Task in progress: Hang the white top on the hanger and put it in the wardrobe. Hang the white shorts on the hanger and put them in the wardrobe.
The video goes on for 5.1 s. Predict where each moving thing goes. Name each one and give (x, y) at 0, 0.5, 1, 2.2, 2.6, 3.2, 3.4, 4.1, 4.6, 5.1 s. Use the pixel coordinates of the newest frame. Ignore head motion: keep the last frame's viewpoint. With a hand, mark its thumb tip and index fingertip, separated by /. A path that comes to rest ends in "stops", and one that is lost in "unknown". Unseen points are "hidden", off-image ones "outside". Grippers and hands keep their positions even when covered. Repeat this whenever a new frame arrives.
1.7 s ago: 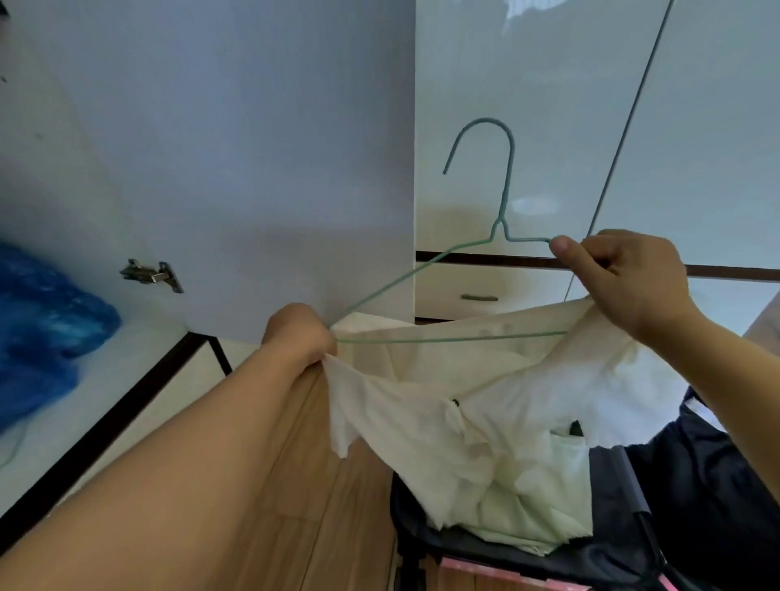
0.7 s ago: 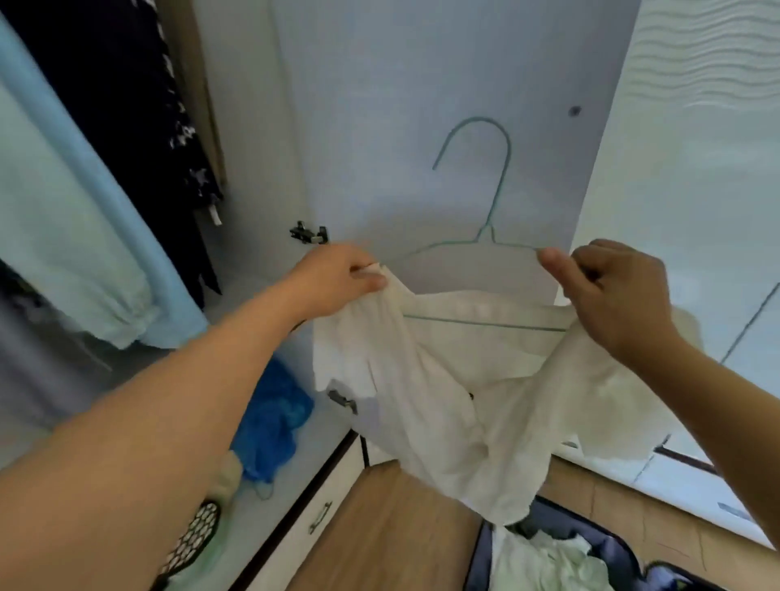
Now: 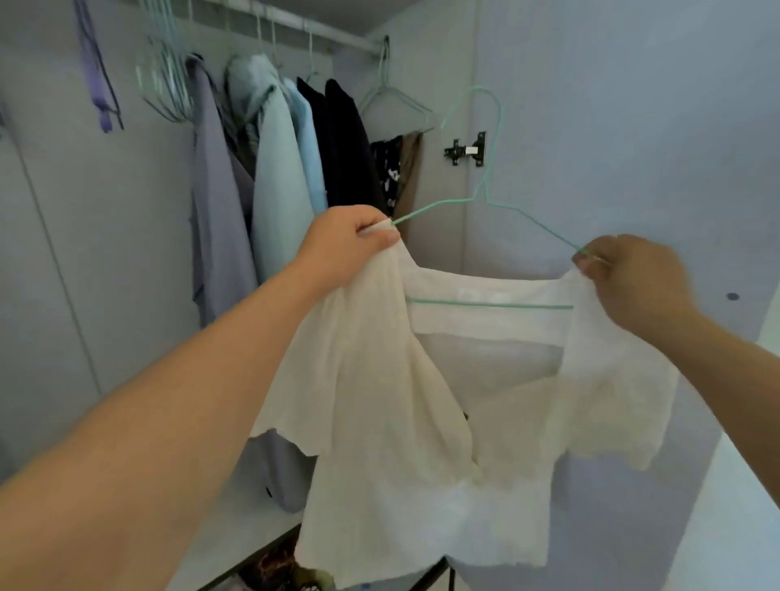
mint green wire hanger: (483, 238) (357, 149) (246, 115) (71, 25) (84, 5) (77, 10) (56, 2) (89, 21) (119, 41) hidden
white short-sleeved top: (457, 408) (394, 321) (348, 279) (185, 217) (176, 201) (165, 194) (155, 191) (190, 205) (208, 224) hidden
bunch of green wire hangers: (167, 73) (167, 73) (167, 73) outside (143, 43) (18, 3) (33, 14) (61, 34) (61, 34) hidden
left hand: (393, 232)/(386, 241) (297, 159)/(291, 175) (223, 151)/(226, 146) (124, 56)/(127, 23) (160, 86)/(157, 92) (68, 56)/(69, 64) (87, 71)/(83, 77) (107, 65)/(37, 7) (200, 87)/(204, 42) (447, 270)/(456, 249)
right hand: (578, 257)/(574, 260) (450, 165)/(454, 187) (366, 118)/(375, 140) (198, 70)/(190, 82) (161, 70)/(166, 63) (141, 50)/(153, 56) (148, 58)/(155, 51) (170, 72)/(176, 84) (236, 150)/(241, 128) (474, 320)/(467, 320)

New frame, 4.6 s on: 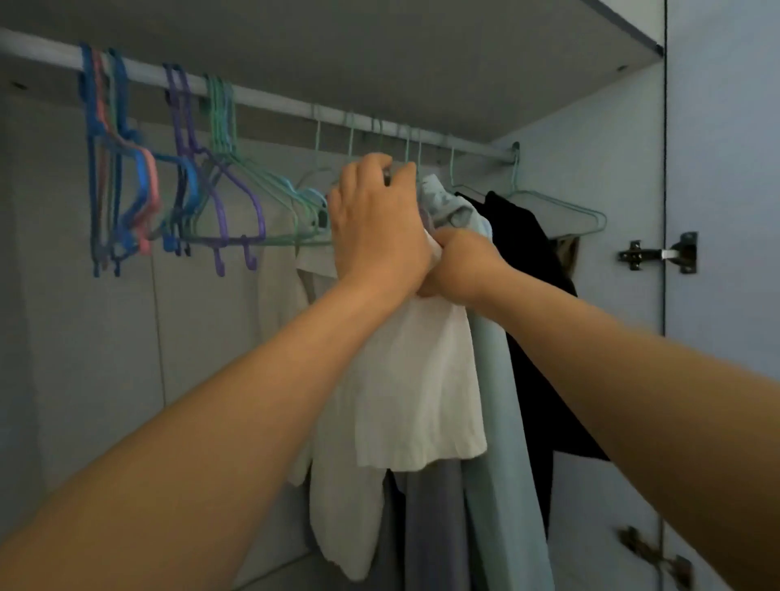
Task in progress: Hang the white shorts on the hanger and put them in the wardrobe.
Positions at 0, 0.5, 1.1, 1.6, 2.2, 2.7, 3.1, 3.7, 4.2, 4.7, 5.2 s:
white short-sleeved top: (384, 384) hidden hidden hidden hidden hidden hidden hidden hidden hidden (374, 363)
left hand: (407, 216)/(407, 165) outside unknown
right hand: (418, 282)/(419, 254) outside unknown

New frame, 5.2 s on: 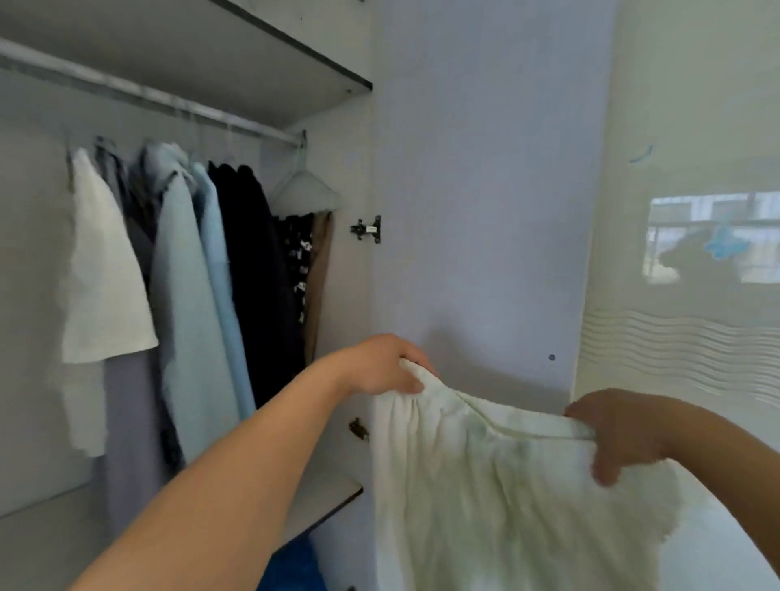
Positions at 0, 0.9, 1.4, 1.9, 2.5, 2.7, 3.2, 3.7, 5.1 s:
white elastic-waist shorts: (512, 506) (162, 311) (109, 316) (159, 316) (200, 395) (258, 428) (360, 461) (343, 489) (361, 473)
mint green wire hanger: hidden hidden outside outside (115, 235) (157, 264) (236, 318) (259, 325) (365, 326)
left hand: (421, 386)/(435, 379) (33, 133)/(36, 115) outside outside (230, 273)/(218, 267) (269, 290)/(260, 287) (343, 326)/(336, 327) (313, 300)/(308, 300) (250, 382)/(250, 377)
right hand: (585, 479)/(563, 442) (180, 223)/(180, 228) (152, 221)/(154, 223) (169, 234)/(175, 235) (249, 294)/(245, 298) (291, 317)/(292, 322) (342, 342)/(343, 338) (359, 345)/(361, 346) (420, 330)/(418, 345)

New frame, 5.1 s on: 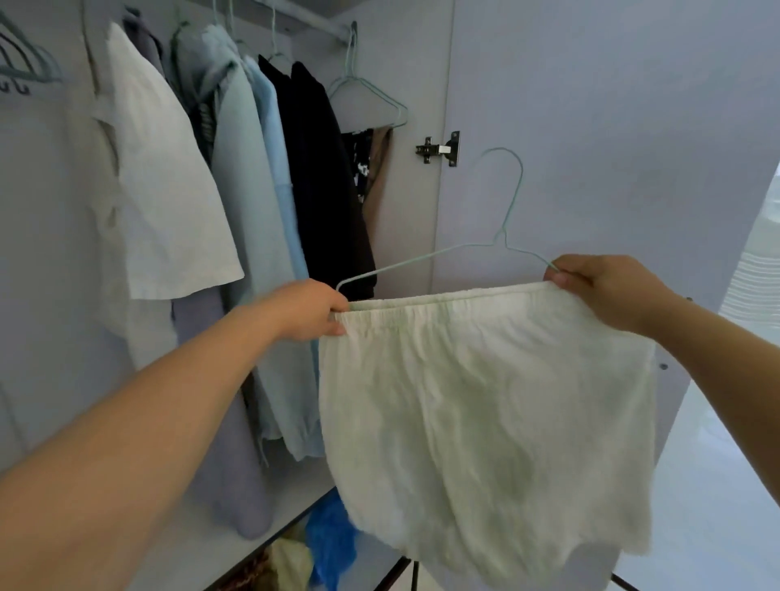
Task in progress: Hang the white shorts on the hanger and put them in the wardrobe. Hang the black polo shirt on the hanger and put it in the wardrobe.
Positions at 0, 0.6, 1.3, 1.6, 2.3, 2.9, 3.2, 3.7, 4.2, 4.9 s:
white elastic-waist shorts: (487, 426) (430, 384) (244, 289) (163, 221) outside outside outside outside outside hidden
mint green wire hanger: (487, 266) (430, 224) (240, 130) (152, 64) outside outside outside outside outside hidden
light blue wire hanger: hidden hidden hidden hidden hidden outside outside outside (164, 200) outside
left hand: (348, 326)/(343, 320) (373, 254)/(361, 211) (134, 108)/(139, 129) (44, 64)/(36, 55) outside outside outside outside (193, 171)/(189, 178) (668, 569)/outside
right hand: (554, 272)/(548, 288) (501, 227)/(489, 246) (360, 94)/(336, 146) (212, 1)/(248, 73) outside outside outside outside (281, 205)/(285, 253) outside

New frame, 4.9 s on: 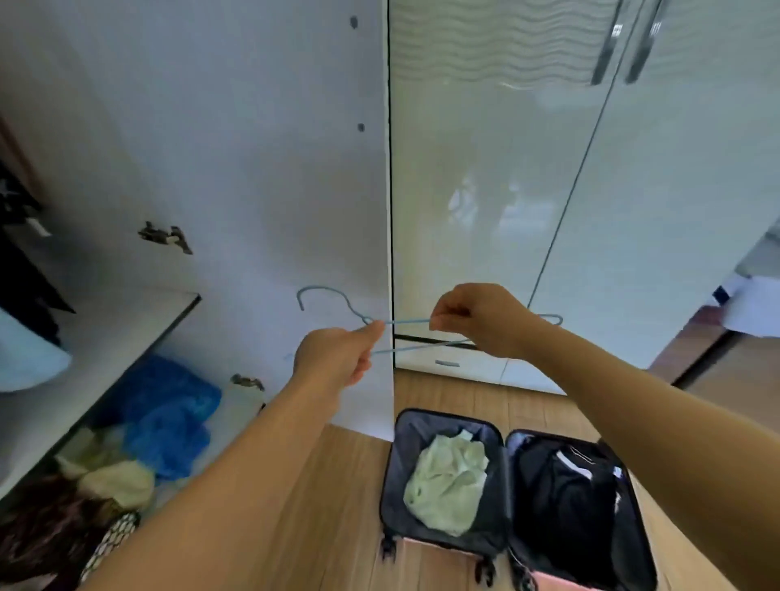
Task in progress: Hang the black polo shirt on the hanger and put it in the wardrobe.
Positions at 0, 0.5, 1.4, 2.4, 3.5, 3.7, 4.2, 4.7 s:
light blue wire hanger: (396, 331) (477, 475) (478, 474) (498, 476) (469, 462) (455, 453) (430, 443) (454, 456)
black polo shirt: (569, 506) (569, 506) (569, 506) (554, 511) (480, 514) (485, 515) (463, 503) (465, 504)
left hand: (379, 321)/(369, 349) (440, 470)/(441, 488) (461, 486)/(462, 482) (486, 492)/(488, 489) (462, 499)/(463, 489) (455, 473)/(451, 469) (436, 459)/(436, 461) (448, 483)/(446, 469)
right hand: (429, 316)/(430, 323) (508, 458)/(505, 462) (540, 530)/(543, 521) (547, 497)/(556, 493) (491, 470)/(493, 459) (510, 469)/(510, 465) (492, 473)/(494, 477) (492, 463)/(480, 471)

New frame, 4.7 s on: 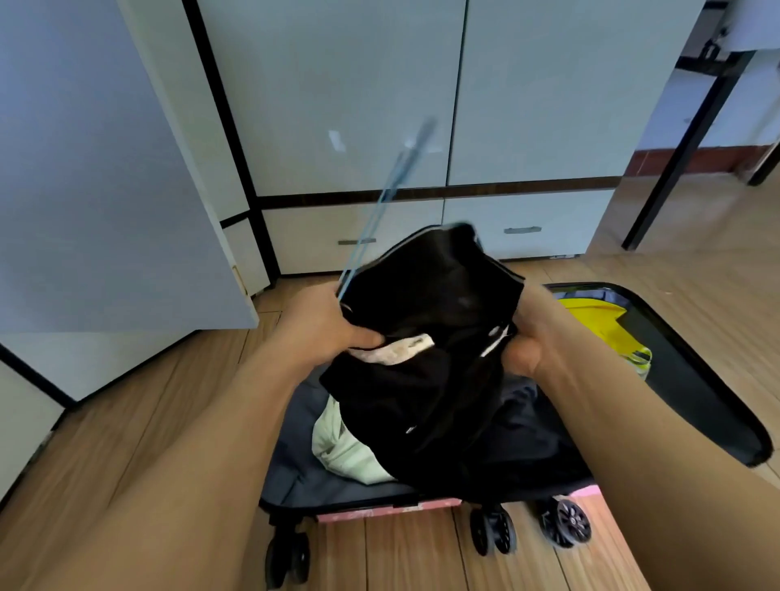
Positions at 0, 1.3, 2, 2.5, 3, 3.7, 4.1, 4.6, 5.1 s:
light blue wire hanger: (372, 232) (368, 287) (368, 255) (337, 257) (307, 375) (304, 341) stops
black polo shirt: (427, 353) (419, 380) (427, 373) (413, 402) (434, 400) (416, 394) (431, 389) (427, 387) (427, 400)
left hand: (378, 346)/(366, 315) (329, 352)/(315, 338) (346, 338)/(353, 336) (364, 339)/(361, 340) (319, 426)/(272, 411) (454, 350)/(420, 304) (357, 340)/(371, 332) (392, 304)/(416, 313) (408, 344)/(399, 284)
right hand: (468, 254)/(445, 279) (481, 352)/(466, 335) (456, 288)/(435, 301) (421, 374)/(423, 359) (452, 340)/(453, 346) (407, 316)/(407, 326) (505, 333)/(512, 312) (430, 358)/(440, 341) (437, 325)/(431, 324)

